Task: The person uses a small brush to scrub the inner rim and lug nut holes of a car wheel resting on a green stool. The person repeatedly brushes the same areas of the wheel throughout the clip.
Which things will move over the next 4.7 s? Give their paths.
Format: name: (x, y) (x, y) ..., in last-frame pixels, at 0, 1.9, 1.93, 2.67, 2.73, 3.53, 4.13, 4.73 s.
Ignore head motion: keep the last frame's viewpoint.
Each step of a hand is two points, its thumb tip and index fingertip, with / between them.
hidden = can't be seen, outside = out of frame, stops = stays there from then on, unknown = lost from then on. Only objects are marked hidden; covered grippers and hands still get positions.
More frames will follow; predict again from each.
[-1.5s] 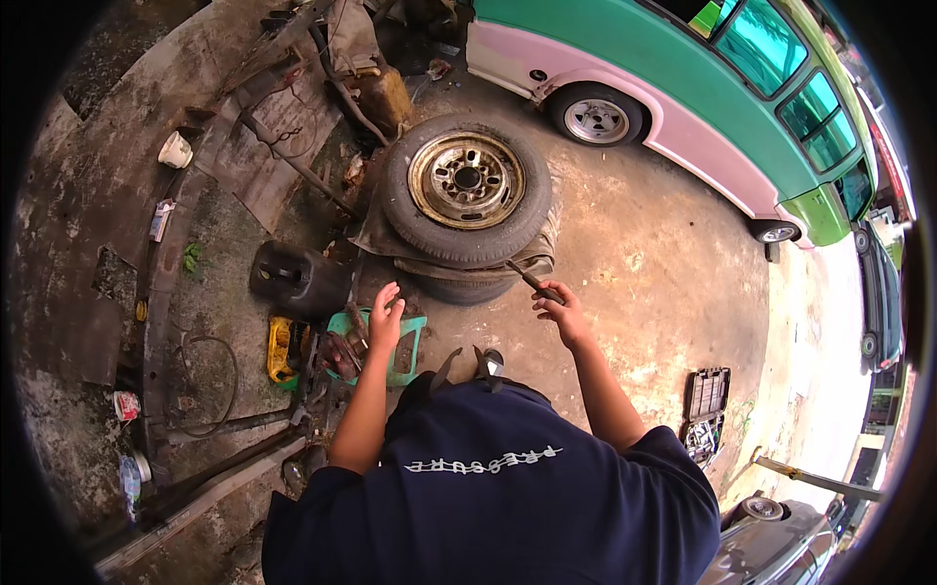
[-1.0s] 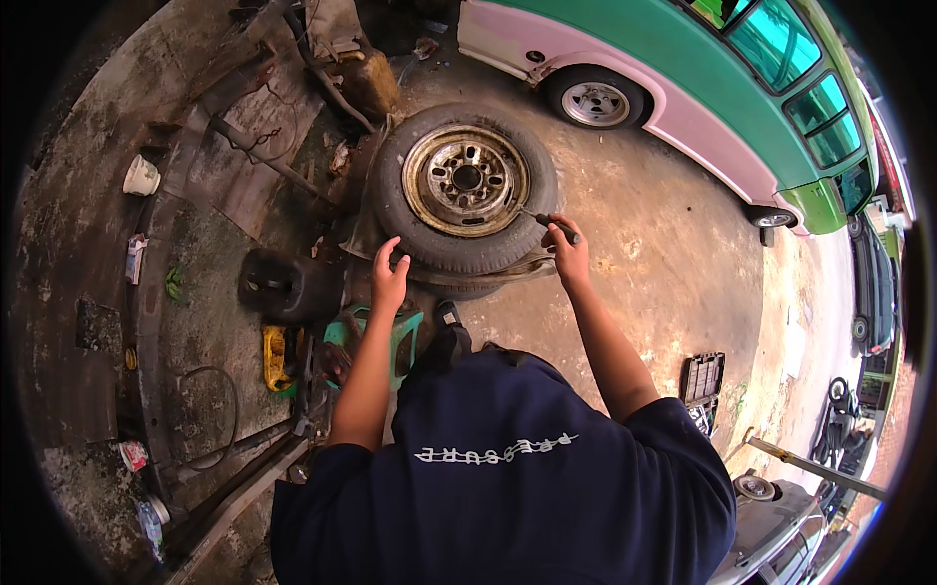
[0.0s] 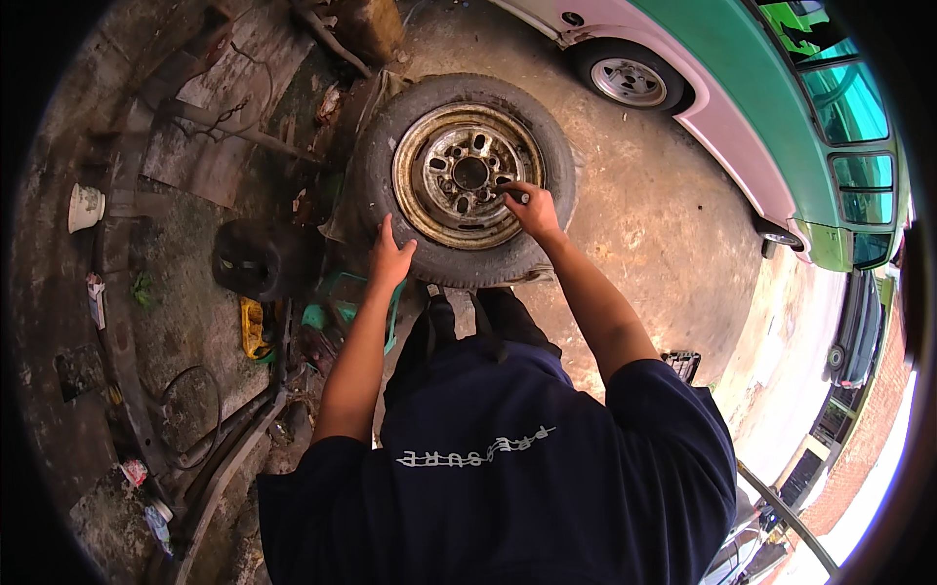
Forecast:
right hand: (508, 194)/(506, 186) (536, 196)/(531, 194) (536, 197)/(533, 194) (520, 198)/(517, 184) (518, 202)/(515, 187) (521, 207)/(516, 189) (514, 221)/(517, 208) (509, 217)/(516, 209)

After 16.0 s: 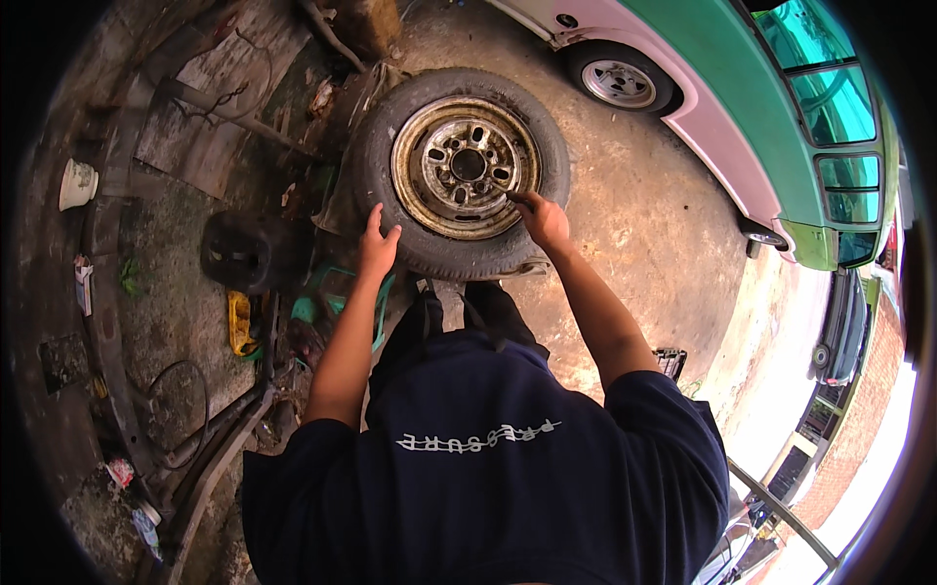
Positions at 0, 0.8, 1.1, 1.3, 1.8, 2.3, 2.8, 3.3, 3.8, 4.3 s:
small brush with dark handle: (517, 197) (516, 202) (508, 207) (505, 202) (505, 205) (509, 208) (508, 207) (492, 209) (514, 182) (508, 199)
right hand: (517, 207)/(513, 198) (520, 213)/(520, 203) (510, 217)/(512, 209) (508, 209)/(511, 204) (509, 211)/(513, 207) (513, 214)/(517, 211) (511, 212)/(515, 208) (498, 216)/(500, 209) (518, 191)/(519, 181) (515, 208)/(508, 198)

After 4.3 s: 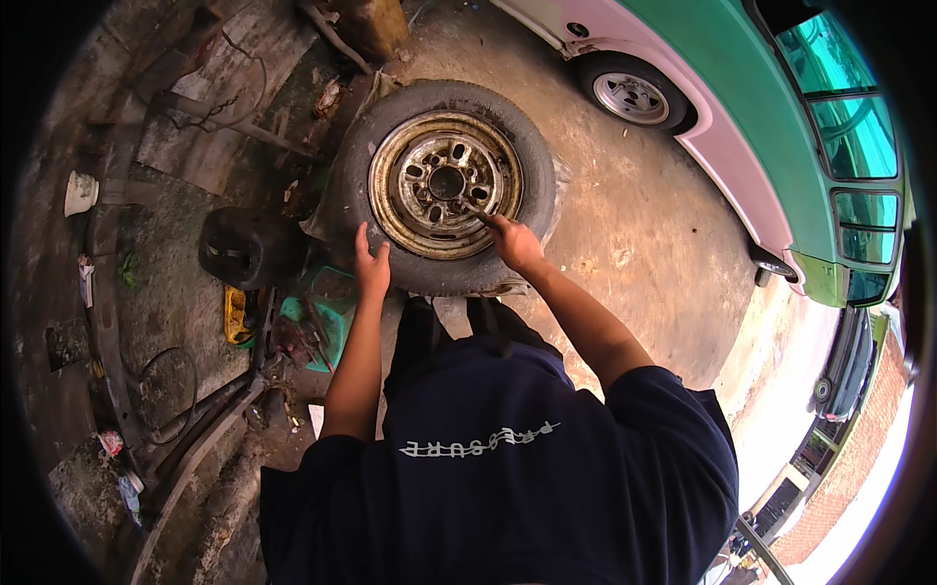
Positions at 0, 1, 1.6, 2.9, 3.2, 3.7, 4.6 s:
small brush with dark handle: (486, 219) (513, 193) (517, 176) (512, 193) (499, 172) (501, 185) (511, 196)
left hand: (384, 242)/(363, 222) (405, 240)/(383, 223) (406, 248)/(385, 232) (401, 256)/(379, 239) (401, 250)/(380, 234) (392, 256)/(375, 239) (402, 253)/(388, 233)
right hand: (492, 229)/(487, 217) (527, 197)/(515, 189) (532, 189)/(521, 176) (528, 199)/(513, 187) (517, 184)/(504, 173) (516, 192)/(503, 184) (517, 204)/(518, 197)

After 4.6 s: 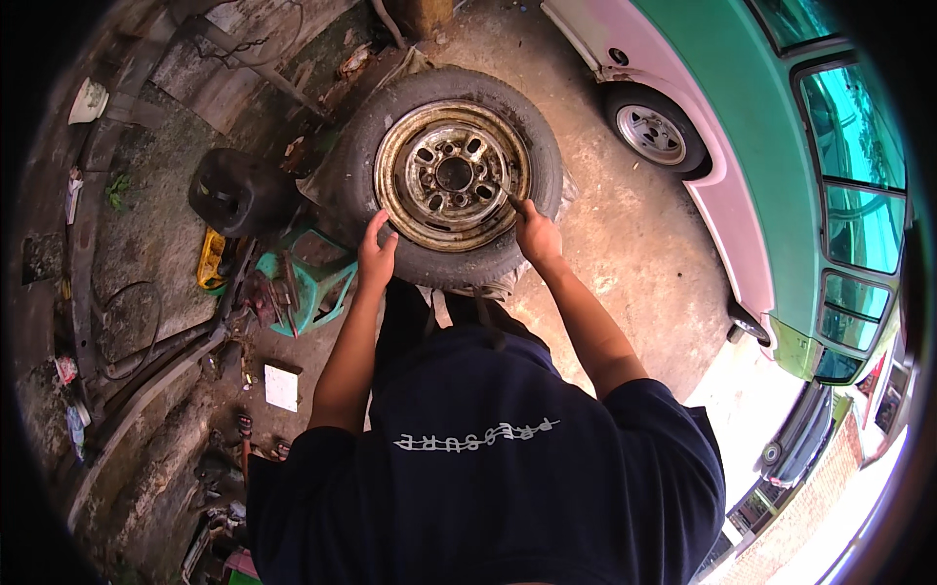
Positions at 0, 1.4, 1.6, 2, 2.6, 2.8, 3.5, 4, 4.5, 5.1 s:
small brush with dark handle: (515, 202) (507, 184) (508, 201) (509, 200) (513, 204) (507, 186) (516, 208) (510, 203) (509, 194) (504, 181)
left hand: (394, 234)/(385, 210) (386, 225)/(375, 200) (387, 223)/(376, 197) (392, 224)/(378, 196) (385, 224)/(372, 195) (386, 224)/(373, 194) (381, 224)/(370, 193) stops
right hand: (520, 211)/(522, 204) (509, 197)/(514, 190) (509, 210)/(515, 204) (509, 209)/(515, 202) (510, 210)/(518, 204) (508, 195)/(515, 190) (514, 214)/(521, 206) (511, 209)/(517, 202) (512, 204)/(518, 197) (508, 193)/(514, 185)

